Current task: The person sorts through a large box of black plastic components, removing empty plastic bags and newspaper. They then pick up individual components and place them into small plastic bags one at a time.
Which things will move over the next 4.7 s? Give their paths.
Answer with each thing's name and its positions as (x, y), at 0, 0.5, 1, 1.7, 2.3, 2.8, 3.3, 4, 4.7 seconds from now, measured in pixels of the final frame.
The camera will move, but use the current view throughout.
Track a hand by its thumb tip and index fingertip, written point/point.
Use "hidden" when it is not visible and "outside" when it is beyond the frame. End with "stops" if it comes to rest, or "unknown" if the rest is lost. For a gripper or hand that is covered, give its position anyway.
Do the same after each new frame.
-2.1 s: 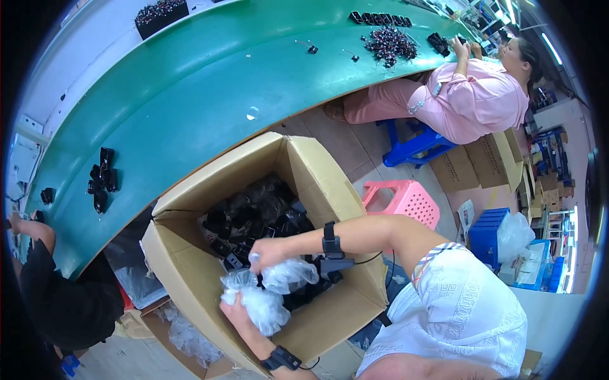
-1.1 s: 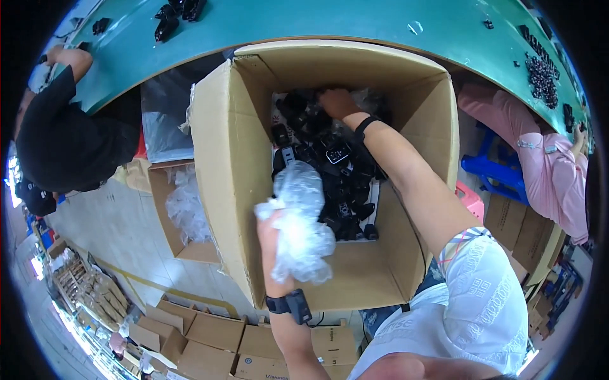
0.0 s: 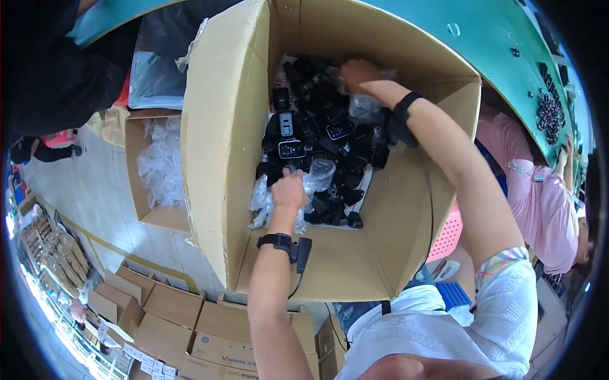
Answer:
large bunch of clear plastic bags: (288, 195) (278, 201) (284, 209) (299, 188) (303, 187) (301, 188) (304, 187) stops
small bunch of clear plastic bags: (366, 100) (397, 110) (394, 124) (384, 131) (402, 149) (406, 139) (379, 103) (382, 104) (386, 92)
left hand: (296, 190)/(296, 174) (275, 188)/(270, 179) (279, 203)/(276, 199) (282, 184)/(281, 174) (284, 183)/(283, 174) (284, 185)/(284, 176) (284, 187)/(284, 175) (292, 180)/(288, 174) (296, 186)/(291, 178)
right hand: (344, 78)/(346, 77) (379, 94)/(380, 86) (374, 113)/(374, 106) (361, 119)/(362, 111) (379, 142)/(380, 133) (374, 129)/(379, 133) (356, 83)/(358, 79) (366, 85)/(365, 81) (358, 71)/(358, 65)

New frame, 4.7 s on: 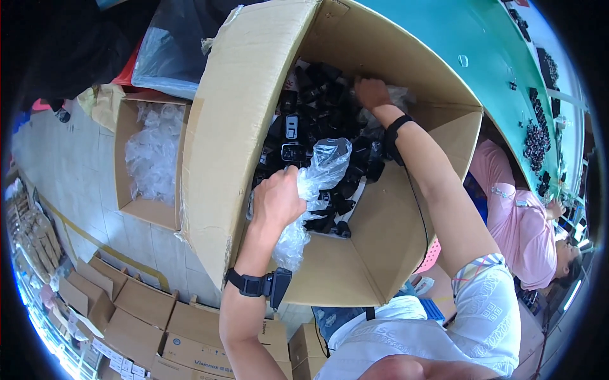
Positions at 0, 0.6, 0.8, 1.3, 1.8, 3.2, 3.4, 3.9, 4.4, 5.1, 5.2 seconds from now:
large bunch of clear plastic bags: (306, 193) (305, 188) (302, 192) (305, 191) (305, 190) (275, 224) (284, 217) (325, 160) (321, 133) (265, 68) (243, 67)
small bunch of clear plastic bags: (383, 109) (384, 118) (398, 125) (378, 125) (395, 116) (381, 131) (379, 130) (375, 123) (336, 132) (179, 114) (155, 115)
left hand: (294, 190)/(290, 182) (291, 192)/(290, 178) (287, 194)/(286, 182) (289, 195)/(289, 181) (289, 196)/(290, 177) (274, 224)/(273, 219) (290, 210)/(292, 202) (330, 155)/(333, 132) (347, 117)/(338, 97) (234, 181)/(166, 124) (203, 173)/(147, 123)
right hand: (359, 86)/(359, 80) (371, 88)/(374, 76) (378, 104)/(380, 96) (361, 107)/(359, 97) (376, 97)/(373, 89) (372, 110)/(378, 105) (372, 110)/(375, 103) (361, 101)/(362, 90) (321, 95)/(323, 88) (202, 96)/(154, 94) (168, 92)/(142, 92)

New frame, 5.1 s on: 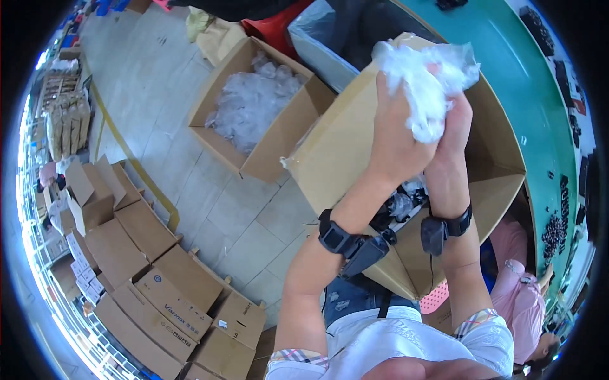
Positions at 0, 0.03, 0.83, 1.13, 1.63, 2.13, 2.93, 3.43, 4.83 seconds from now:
large bunch of clear plastic bags: (425, 84) (411, 74) (244, 115) (244, 115) hidden hidden hidden hidden hidden
small bunch of clear plastic bags: (440, 78) (423, 67) hidden hidden hidden hidden hidden hidden hidden
handful of crumpled clear plastic bags: hidden hidden hidden hidden (415, 163) (392, 175) (384, 173) stops
left hand: (439, 122)/(428, 75) (429, 108)/(413, 65) (261, 133)/(237, 121) (245, 131)/(228, 123) (374, 209)/(370, 202) (387, 188)/(382, 175) (417, 175)/(420, 161) (431, 170)/(423, 166) (435, 182)/(425, 167)
right hand: (457, 82)/(430, 60) (445, 68)/(412, 49) (453, 178)/(452, 176) (450, 181)/(451, 182) (451, 152)/(454, 145) (447, 147)/(447, 146) (455, 158)/(453, 152) (459, 152)/(456, 152) (447, 164)/(450, 165)

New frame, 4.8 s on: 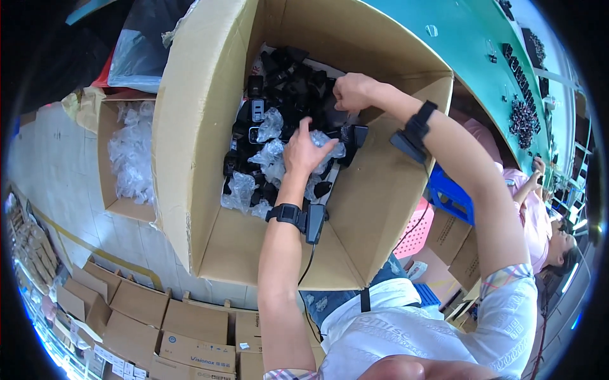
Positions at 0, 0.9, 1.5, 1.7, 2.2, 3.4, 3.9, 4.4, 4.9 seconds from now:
handful of crumpled clear plastic bags: (272, 160) (278, 146) (280, 157) (273, 161) (274, 160) (277, 154) (284, 158) (279, 169) (292, 168)
small wad of clear plastic bags: (341, 112) (352, 128) (344, 115) (348, 108) (343, 120) (288, 131) (288, 118) (318, 130) (344, 128)
left hand: (335, 138)/(316, 125) (280, 142)/(271, 132) (273, 143)/(266, 146) (264, 135)/(255, 144) (265, 138)/(258, 143) (272, 123)/(270, 123) (286, 136)/(277, 137) (277, 149)/(272, 146) (284, 158)/(280, 142)
right hand: (344, 106)/(350, 104) (346, 128)/(346, 123) (361, 110)/(364, 107) (357, 105)/(360, 105) (341, 108)/(339, 109) (296, 131)/(301, 131) (303, 115)/(301, 118) (313, 122)/(313, 126) (324, 147)/(318, 137)

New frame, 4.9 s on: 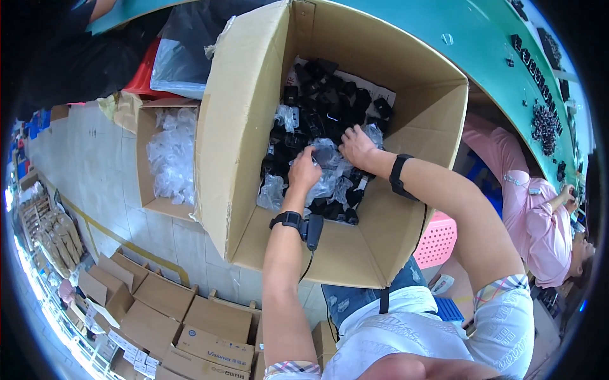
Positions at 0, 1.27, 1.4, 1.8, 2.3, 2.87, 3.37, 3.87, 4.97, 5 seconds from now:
handful of crumpled clear plastic bags: (322, 176) (303, 173) (306, 174) (290, 197) (289, 202) (269, 204) (274, 212) (296, 215) (280, 205) (278, 205)
small wad of clear plastic bags: (369, 138) (380, 133) (382, 140) (363, 156) (351, 171) (356, 190) (346, 157) (342, 169) (314, 129) (315, 128)
left hand: (314, 166)/(310, 151) (300, 147)/(289, 146) (305, 156)/(288, 142) (303, 198)/(296, 189) (303, 203)/(294, 183) (281, 204)/(279, 190) (283, 202)/(280, 198) (303, 203)/(301, 194) (280, 190)/(277, 187) (278, 191)/(276, 188)
right hand: (351, 156)/(345, 147) (354, 119)/(356, 115) (369, 136)/(370, 129) (357, 151)/(357, 145) (348, 174)/(348, 163) (347, 201)/(343, 186) (323, 170)/(315, 165) (314, 182)/(314, 176) (301, 129)/(303, 118) (307, 130)/(308, 119)

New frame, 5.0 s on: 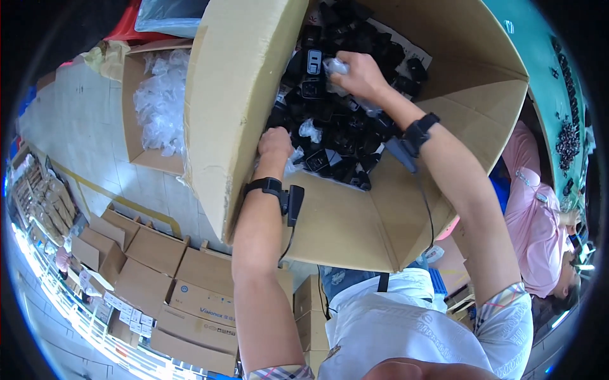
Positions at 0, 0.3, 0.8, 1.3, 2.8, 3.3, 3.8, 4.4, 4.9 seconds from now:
handful of crumpled clear plastic bags: (285, 159) (288, 159) (313, 134) (312, 119) (144, 121) (147, 120) hidden hidden hidden
small wad of clear plastic bags: (343, 76) (332, 141) (360, 117) (319, 127) (144, 121) hidden hidden hidden hidden
newspaper sheet: (406, 46) (406, 46) (406, 46) (406, 46) (406, 46) (406, 46) (406, 46) (401, 47) (379, 56)
left hand: (287, 143)/(284, 139) (280, 144)/(280, 141) (316, 112)/(311, 107) (306, 122)/(294, 99) (158, 110)/(142, 119) (150, 135)/(145, 131) (233, 223)/(216, 198) (234, 206)/(212, 185) (231, 205)/(212, 185)
right hand: (333, 77)/(335, 65) (326, 145)/(309, 124) (343, 109)/(341, 104) (301, 99)/(299, 85) (374, 121)/(374, 120) (402, 93)/(411, 83) (402, 81)/(415, 81) (405, 65)/(432, 60) (379, 74)/(383, 66)

